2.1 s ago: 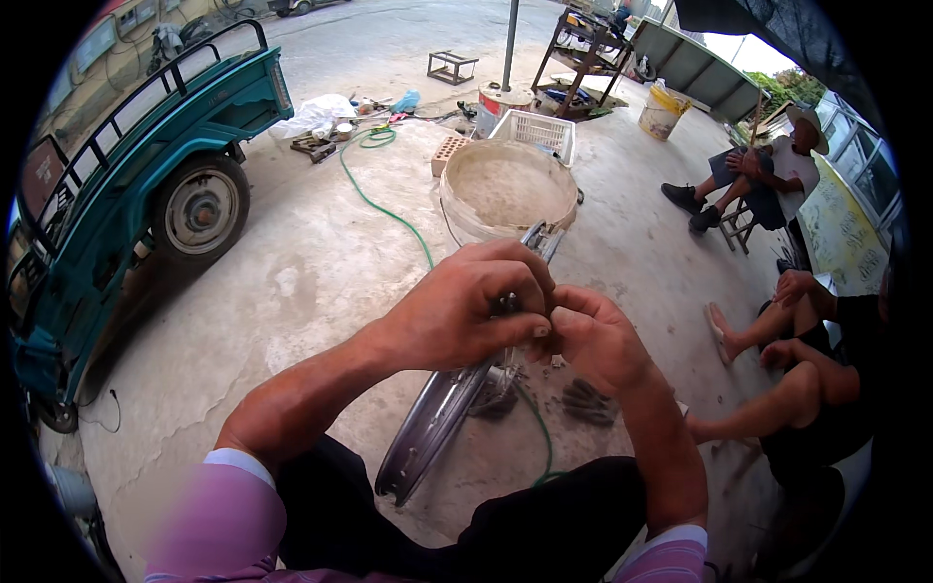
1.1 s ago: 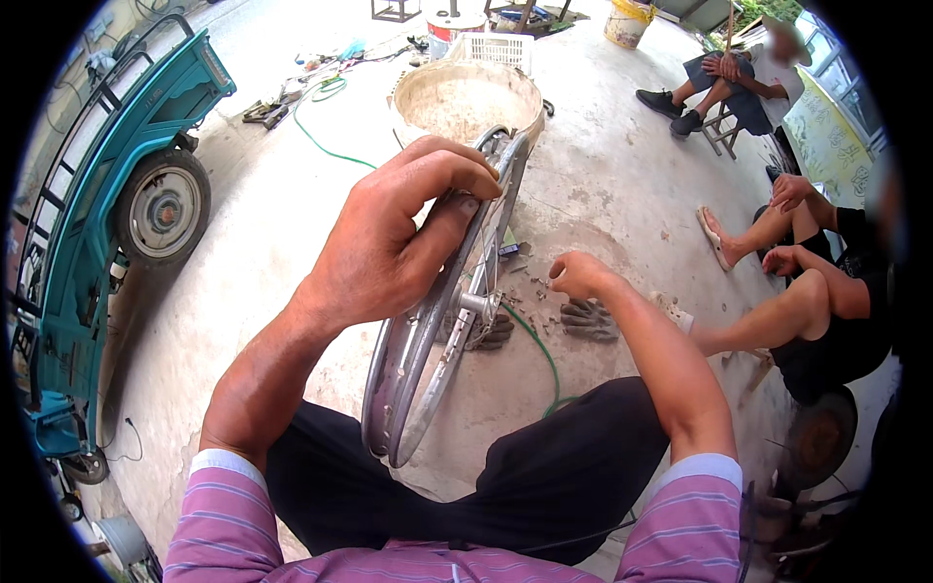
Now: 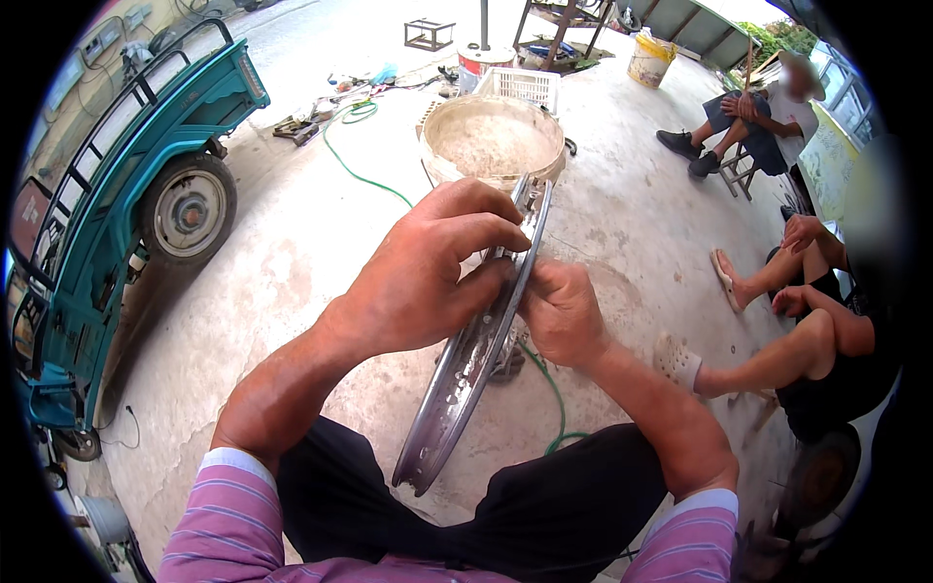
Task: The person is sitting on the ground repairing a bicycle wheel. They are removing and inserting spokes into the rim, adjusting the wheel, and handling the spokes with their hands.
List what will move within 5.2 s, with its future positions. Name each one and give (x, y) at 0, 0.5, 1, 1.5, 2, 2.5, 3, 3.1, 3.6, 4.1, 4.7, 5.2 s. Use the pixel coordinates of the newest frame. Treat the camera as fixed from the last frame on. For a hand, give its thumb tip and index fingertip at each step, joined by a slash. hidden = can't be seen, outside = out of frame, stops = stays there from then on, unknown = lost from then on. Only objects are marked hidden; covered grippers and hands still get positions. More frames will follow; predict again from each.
silver spoked bicycle wheel: (478, 338) (478, 332) (455, 338) (467, 332) (457, 337) (453, 332) (450, 346) (453, 362) (465, 368) (464, 364) (477, 332) (474, 338)
left hand: (499, 269)/(521, 253) (501, 275)/(486, 262) (516, 288)/(506, 272) (524, 267)/(517, 257) (523, 268)/(522, 244) (503, 244)/(513, 219) (505, 265)/(516, 233) (513, 276)/(518, 242) (515, 265)/(511, 248) (513, 264)/(507, 250) (495, 267)/(494, 253) (498, 269)/(486, 257)
right hand: (506, 279)/(490, 276) (484, 289)/(466, 297) (486, 292)/(475, 290) (512, 283)/(500, 281) (550, 284)/(553, 295) (546, 282)/(548, 286) (519, 226)/(496, 220) (524, 236)/(504, 226) (542, 260)/(524, 235) (538, 268)/(516, 247) (494, 271)/(472, 282) (490, 281)/(470, 287)

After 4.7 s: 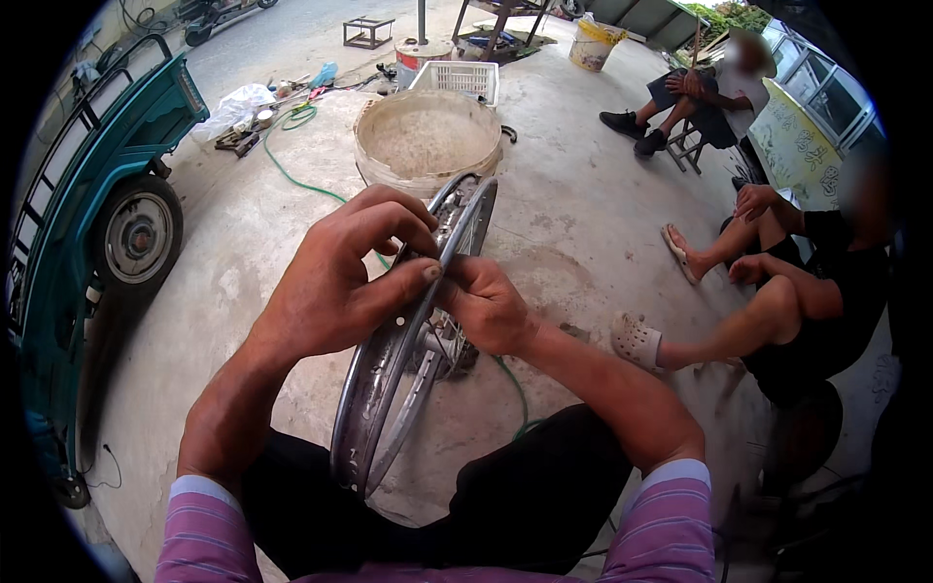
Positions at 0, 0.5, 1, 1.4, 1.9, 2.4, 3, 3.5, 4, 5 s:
silver spoked bicycle wheel: (414, 338) (411, 344) (406, 346) (406, 345) (399, 347) (398, 339) (404, 351) (409, 364) (422, 349) (414, 348)
small metal spoke nipple: hidden hidden hidden (447, 249) (461, 275) hidden hidden hidden hidden hidden
left hand: (423, 272)/(420, 258) (426, 274)/(412, 262) (442, 292)/(433, 278) (439, 282)/(437, 267) (450, 304)/(438, 266) (430, 270)/(434, 260) (430, 296)/(443, 281) (448, 322)/(445, 229) (436, 340)/(448, 307) (432, 343)/(440, 308)
right hand: (427, 274)/(407, 287) (423, 284)/(404, 292) (414, 292)/(401, 296) (454, 253)/(441, 256) (469, 267)/(456, 270) (505, 315)/(510, 310) (471, 224)/(445, 243) (467, 235)/(445, 244) (472, 239)/(442, 240) (458, 239)/(438, 249)

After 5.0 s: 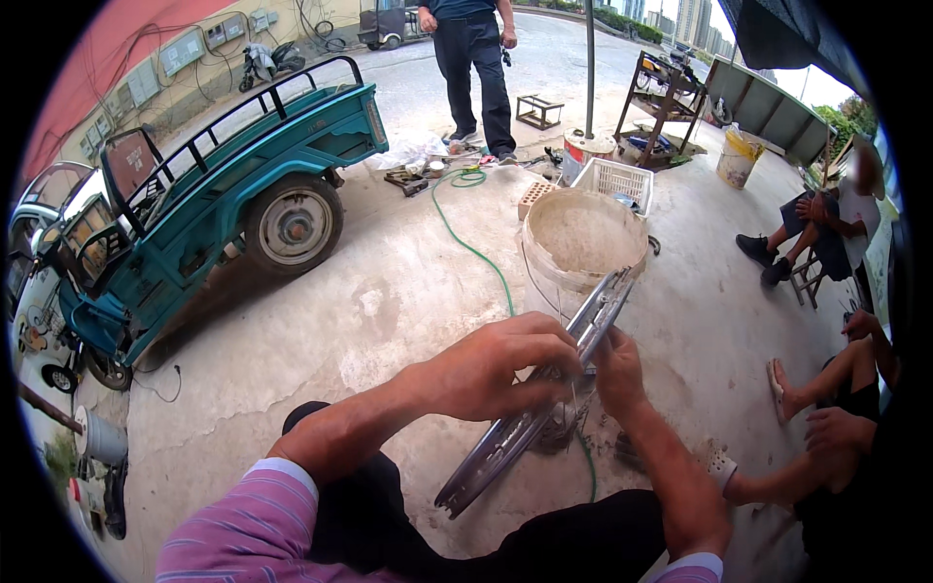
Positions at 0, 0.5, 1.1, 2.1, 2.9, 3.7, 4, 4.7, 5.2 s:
silver spoked bicycle wheel: (536, 401) (533, 396) (522, 403) (525, 391) (515, 395) (512, 398) (513, 399) (509, 404) (509, 406)
left hand: (556, 396)/(572, 371) (558, 378)/(559, 352) (544, 384)/(548, 361) (512, 272)/(522, 280) (547, 324)/(552, 312) (547, 329)/(545, 317) (533, 257)/(532, 273) (570, 288)/(576, 285) (583, 305)/(584, 302)
right hand: (594, 328)/(576, 332) (594, 325)/(577, 328) (590, 326)/(576, 327) (578, 327)/(561, 329) (551, 338)/(530, 336) (548, 343)/(531, 343) (549, 341)/(530, 342) (533, 360)/(519, 361) (538, 369)/(528, 372)

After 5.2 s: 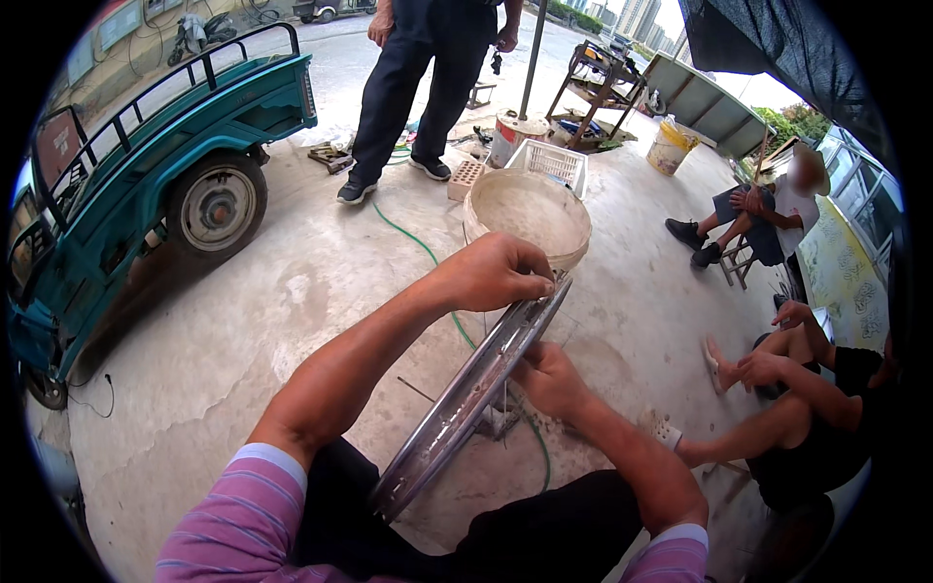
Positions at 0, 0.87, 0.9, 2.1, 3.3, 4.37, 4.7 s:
left hand: (545, 290)/(544, 286) (541, 294)/(542, 285) (542, 294)/(542, 285) (541, 299)/(540, 290) (537, 300)/(541, 292) (542, 292)/(530, 286) (516, 218)/(516, 236)
right hand: (500, 356)/(488, 359) (501, 368)/(486, 370) (502, 367)/(487, 370) (500, 375)/(486, 373) stops

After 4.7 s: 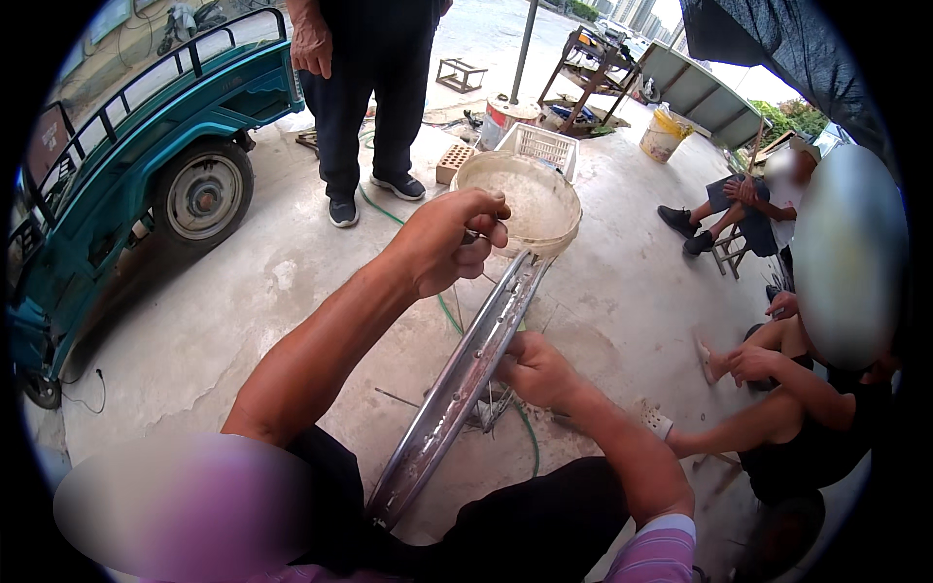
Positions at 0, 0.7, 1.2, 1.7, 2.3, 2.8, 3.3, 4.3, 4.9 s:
silver spoked bicycle wheel: (464, 388) (456, 387) (456, 395) (511, 370) (506, 366) (504, 366) (505, 368) (496, 369) (508, 364)
left hand: (504, 199)/(504, 218) (517, 258)/(506, 264) (527, 290)/(522, 305) (529, 366)/(530, 364) (538, 344)/(553, 325) (529, 346)/(539, 329) (527, 356)/(540, 337) (558, 312)/(543, 303) (421, 336)/(421, 335)
right hand: (481, 360)/(467, 358) (514, 313)/(505, 318) (484, 338)/(473, 346) (518, 342)/(507, 345) (504, 348)/(494, 350) (500, 352)/(491, 350) (497, 350)/(488, 349) (512, 350)/(503, 350) (514, 346)/(507, 350)

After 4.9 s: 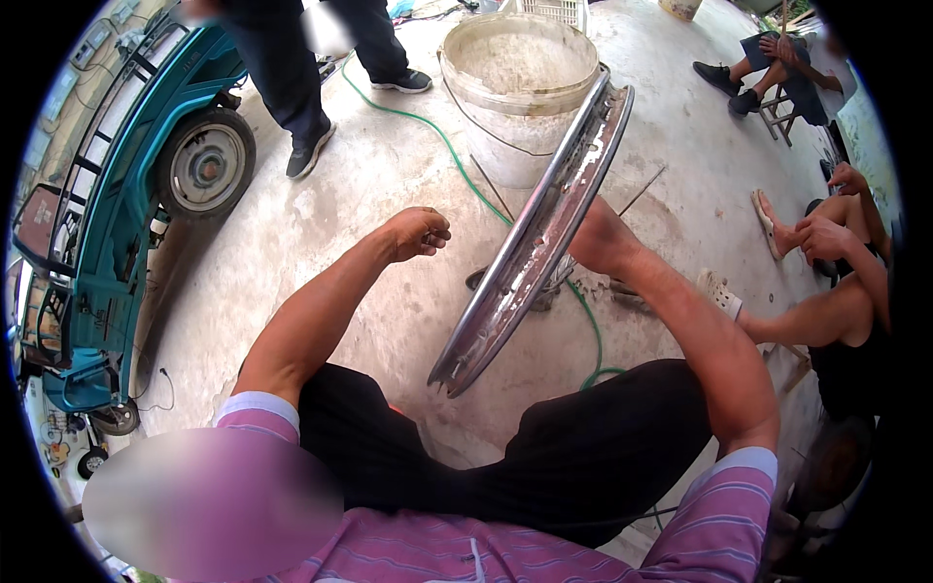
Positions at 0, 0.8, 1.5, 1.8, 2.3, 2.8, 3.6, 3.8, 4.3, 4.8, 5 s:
silver spoked bicycle wheel: (536, 240) (670, 300) (626, 254) (556, 275) (505, 292) (512, 302) (511, 315) (514, 312) (509, 311) stops
left hand: (447, 228)/(448, 226) (527, 236)/(520, 247) (505, 149)/(509, 158) (436, 61)/(452, 67) (545, 92)/(556, 84) (551, 107)/(556, 97) (553, 123)/(543, 115) (550, 131)/(554, 125) (542, 131)/(545, 117) (567, 136)/(554, 133) (590, 166)/(571, 157)
right hand: (538, 217)/(532, 223) (744, 191)/(725, 220) (636, 175)/(641, 196) (527, 204)/(557, 217) (472, 234)/(508, 242) (483, 243)/(510, 229) (477, 251)/(498, 235) (486, 250)/(504, 231) (483, 252)/(495, 229) (480, 247)/(496, 238) (480, 247)/(493, 245)

